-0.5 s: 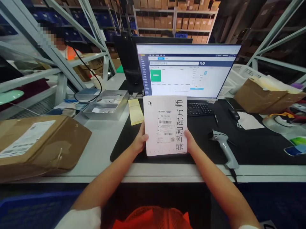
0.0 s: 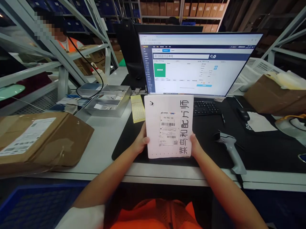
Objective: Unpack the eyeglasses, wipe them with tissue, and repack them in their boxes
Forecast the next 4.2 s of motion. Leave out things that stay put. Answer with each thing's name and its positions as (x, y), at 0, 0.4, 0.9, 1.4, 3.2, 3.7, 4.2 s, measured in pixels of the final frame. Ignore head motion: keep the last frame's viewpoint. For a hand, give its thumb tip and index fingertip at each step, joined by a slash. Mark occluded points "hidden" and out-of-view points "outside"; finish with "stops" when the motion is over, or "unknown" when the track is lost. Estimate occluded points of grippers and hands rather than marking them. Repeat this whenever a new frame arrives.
white box with Chinese lettering: (169, 127) (169, 126) (168, 131) (164, 129) (151, 121) (186, 144) (197, 133)
left hand: (149, 138)/(152, 118) (149, 137)/(151, 117) (144, 140)/(159, 126) (145, 137)/(154, 122) (135, 128)/(129, 113) unknown

